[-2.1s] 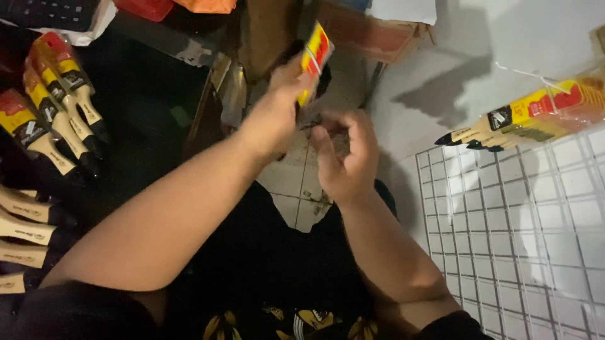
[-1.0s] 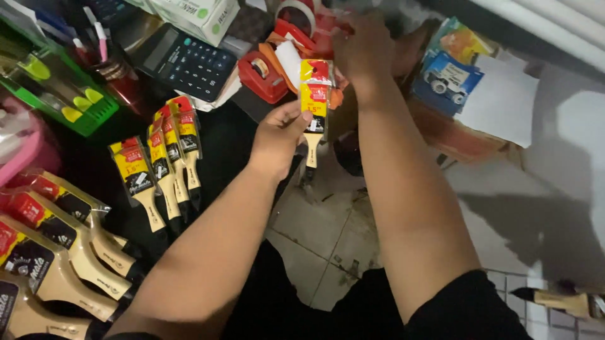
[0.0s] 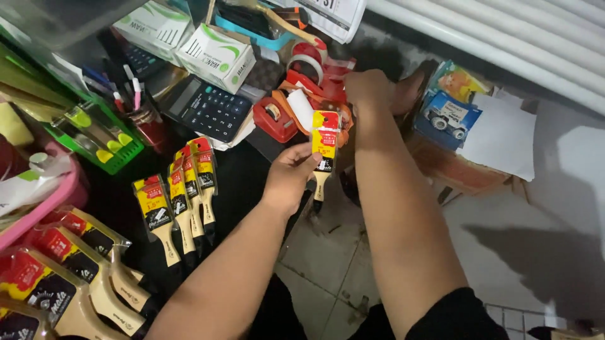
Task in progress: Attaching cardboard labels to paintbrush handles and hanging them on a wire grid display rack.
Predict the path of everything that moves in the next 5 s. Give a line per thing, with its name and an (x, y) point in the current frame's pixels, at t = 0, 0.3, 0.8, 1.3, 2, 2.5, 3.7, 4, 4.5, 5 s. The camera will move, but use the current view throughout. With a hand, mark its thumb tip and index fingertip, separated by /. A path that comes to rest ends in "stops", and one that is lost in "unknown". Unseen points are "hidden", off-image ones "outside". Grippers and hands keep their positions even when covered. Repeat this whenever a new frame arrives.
small paintbrush in yellow-red sleeve: (323, 161) (323, 160) (327, 160) (358, 179) (407, 282) (417, 291) (432, 302) (438, 306) (419, 285) (422, 283)
left hand: (322, 152)/(319, 144) (321, 152)/(319, 143) (326, 154)/(323, 146) (358, 164)/(356, 154) (415, 273)/(446, 245) (406, 269)/(426, 258) (430, 295)/(441, 288) (436, 304)/(430, 304) (431, 283)/(440, 248) (410, 254)/(414, 240)
right hand: (353, 82)/(356, 90) (354, 82)/(354, 91) (374, 103)/(367, 123) (383, 181)/(377, 189) (440, 287)/(432, 284) (441, 298)/(430, 294) (441, 302)/(427, 303) (440, 304)/(423, 317) (440, 302)/(434, 303) (429, 311)/(442, 290)

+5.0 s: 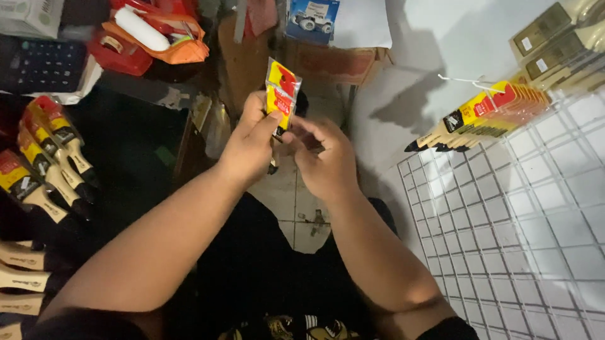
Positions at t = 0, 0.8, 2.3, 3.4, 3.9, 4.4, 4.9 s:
small paintbrush in yellow-red sleeve: (278, 121) (338, 140) (433, 112) (448, 117) stops
left hand: (271, 109)/(275, 100) (342, 130)/(344, 123) (446, 98)/(441, 105) (458, 127)/(447, 99) (350, 128)/(342, 113) (220, 129)/(204, 115) (114, 154)/(86, 150)
right hand: (282, 133)/(293, 119) (363, 120)/(368, 115) (483, 99)/(475, 105) (484, 112)/(505, 117) (393, 115)/(421, 110) (267, 110)/(281, 95) (137, 132)/(143, 119)

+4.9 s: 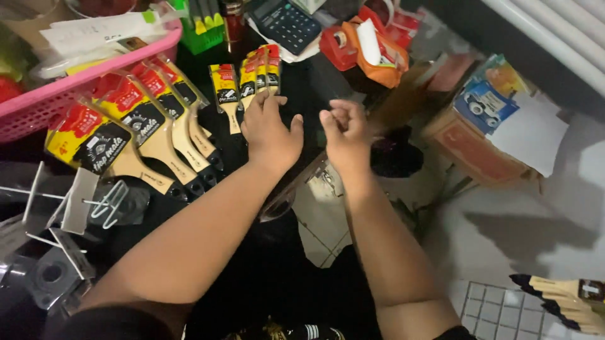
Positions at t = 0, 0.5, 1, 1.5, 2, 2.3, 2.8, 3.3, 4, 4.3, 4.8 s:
small paintbrush in yellow-red sleeve: (273, 81) (273, 81) (288, 88) (341, 111) (382, 131) (419, 158) (399, 184) (416, 207) (423, 227) (418, 221) (414, 220)
left hand: (297, 117)/(284, 102) (280, 95)/(273, 93) (292, 97)/(286, 98) (326, 121)/(318, 101) (378, 130)/(383, 133) (408, 165)/(405, 166) (403, 191)/(396, 186) (410, 202)/(410, 199) (419, 218)/(421, 213) (408, 208)/(407, 207) (411, 202)/(413, 200)
right hand: (324, 113)/(332, 107) (268, 124)/(273, 110) (288, 105)/(298, 116) (344, 148)/(349, 129) (368, 179)/(377, 162) (407, 188)/(433, 171) (397, 185)/(412, 179) (423, 207)/(423, 205) (427, 230)/(427, 224) (424, 223)/(421, 216) (435, 213)/(431, 212)

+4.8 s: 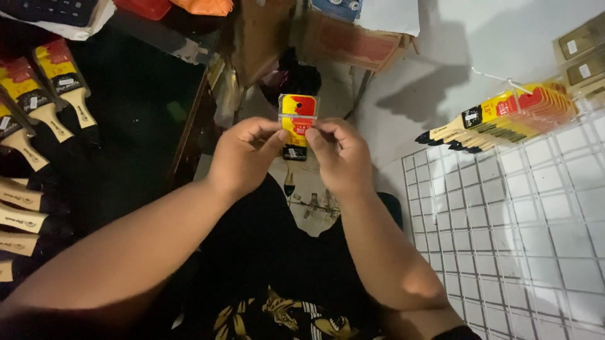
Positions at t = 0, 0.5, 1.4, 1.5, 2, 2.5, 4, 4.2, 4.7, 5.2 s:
small paintbrush in yellow-red sleeve: (296, 146) (296, 155) (289, 148) (284, 145) (282, 142) (288, 142) (271, 114) (267, 112) (281, 125) (283, 126)
left hand: (286, 129)/(289, 127) (285, 129)/(291, 125) (281, 145)/(286, 141) (282, 140)/(284, 137) (280, 133)/(286, 128) (285, 142)/(289, 135) (272, 119)/(273, 115) (268, 117)/(267, 112) (277, 128)/(280, 123) (281, 135)/(286, 128)
right hand: (309, 129)/(310, 128) (307, 128)/(313, 126) (300, 130)/(306, 126) (295, 131)/(316, 107) (290, 145)/(308, 107) (300, 130)/(302, 130) (271, 148)/(276, 150) (270, 150)/(276, 151) (284, 140)/(289, 137) (287, 131)/(293, 128)

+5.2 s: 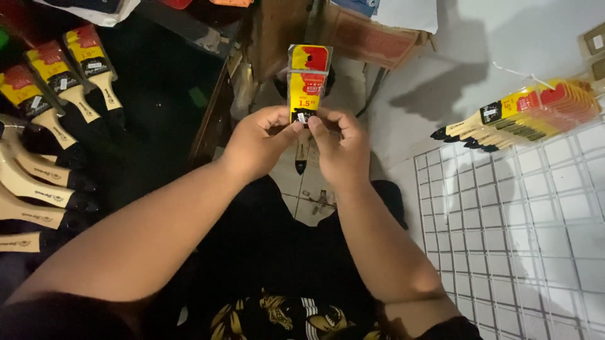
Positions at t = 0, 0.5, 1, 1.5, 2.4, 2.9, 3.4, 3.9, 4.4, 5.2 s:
small paintbrush in yellow-red sleeve: (303, 113) (305, 111) (321, 123) (310, 131) (315, 127) (313, 127) (304, 132) (304, 148) (308, 147) (348, 152)
left hand: (300, 122)/(306, 115) (300, 123)/(305, 114) (302, 115)/(315, 91) (289, 114)/(309, 111) (304, 130)/(300, 125) (304, 127)/(302, 124) (305, 120)/(304, 113) (301, 123)/(304, 128) (302, 126)/(304, 126) (339, 123)/(337, 124)
right hand: (307, 118)/(313, 116) (315, 115)/(339, 90) (321, 115)/(310, 106) (312, 128)/(304, 123) (303, 123)/(310, 130) (319, 108)/(321, 124) (311, 110)/(315, 118) (317, 125)/(323, 132) (321, 126)/(329, 129) (364, 127)/(366, 132)

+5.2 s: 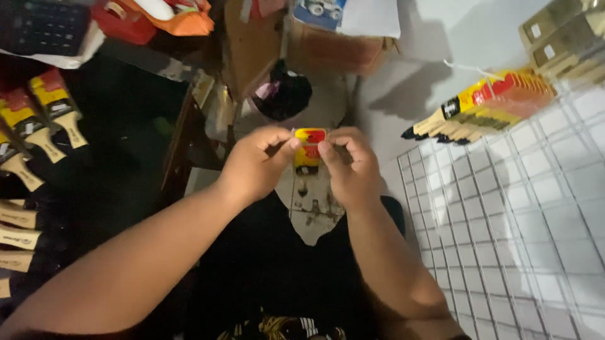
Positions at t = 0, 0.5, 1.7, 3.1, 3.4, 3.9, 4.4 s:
small paintbrush in yellow-red sleeve: (306, 166) (347, 140) (443, 103) (450, 111) (450, 110) stops
left hand: (297, 139)/(297, 140) (360, 94)/(360, 106) (472, 59)/(472, 65) (477, 116)/(460, 84) (472, 115)/(466, 77) (410, 110)/(404, 87) (276, 89)/(267, 72)
right hand: (320, 141)/(326, 144) (374, 113)/(375, 115) (485, 81)/(474, 86) (502, 88)/(497, 105) (507, 92)/(513, 102) (463, 93)/(468, 100) (346, 78)/(351, 82)

